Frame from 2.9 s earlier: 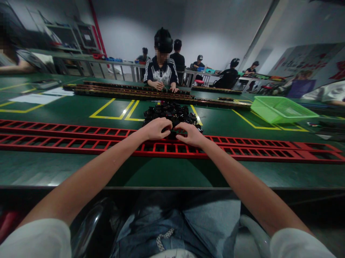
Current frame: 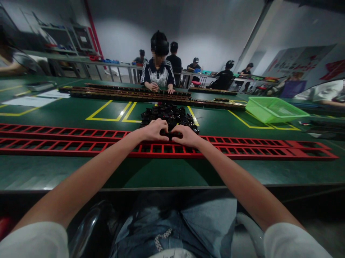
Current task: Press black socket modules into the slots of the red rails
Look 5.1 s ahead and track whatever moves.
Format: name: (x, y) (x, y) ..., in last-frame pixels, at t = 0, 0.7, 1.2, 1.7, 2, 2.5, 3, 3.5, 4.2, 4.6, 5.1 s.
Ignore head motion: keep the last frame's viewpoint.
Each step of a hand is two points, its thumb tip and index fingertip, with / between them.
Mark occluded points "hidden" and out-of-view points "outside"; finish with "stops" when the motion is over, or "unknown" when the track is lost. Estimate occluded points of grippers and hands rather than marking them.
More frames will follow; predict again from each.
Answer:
black socket module: hidden hidden hidden hidden hidden (186, 124) (184, 124) (196, 126) (191, 130) (187, 134) (187, 134)
left hand: (168, 140)/(166, 135) (170, 139)/(169, 135) (171, 140)/(171, 134) (175, 140)/(176, 136) (175, 140)/(174, 138) (175, 140)/(174, 138) (174, 140)/(174, 136) (176, 141)/(176, 142) (174, 141)/(168, 142) stops
right hand: (173, 139)/(170, 135) (173, 139)/(171, 135) (185, 124)/(184, 124) (190, 128)/(195, 126) (191, 130)/(195, 125) (186, 121)/(183, 123) (183, 129)/(182, 120) (194, 123)/(194, 122) (190, 126)/(191, 130) (188, 132)/(186, 134) (189, 133)/(186, 134)

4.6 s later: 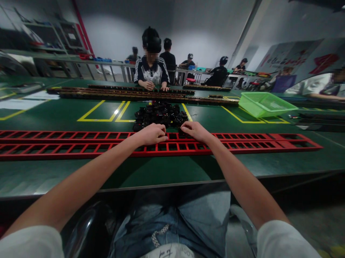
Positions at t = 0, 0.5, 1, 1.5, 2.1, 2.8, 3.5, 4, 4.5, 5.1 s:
black socket module: hidden hidden hidden hidden (161, 127) (163, 126) (165, 132) (166, 134) stops
left hand: (168, 138)/(163, 140) (168, 138)/(163, 141) (168, 137)/(164, 138) (156, 125)/(154, 123) (161, 128)/(164, 126) (162, 129)/(167, 123) (163, 134)/(170, 127) (160, 134)/(173, 132) (162, 135)/(174, 131) (159, 135)/(172, 137)

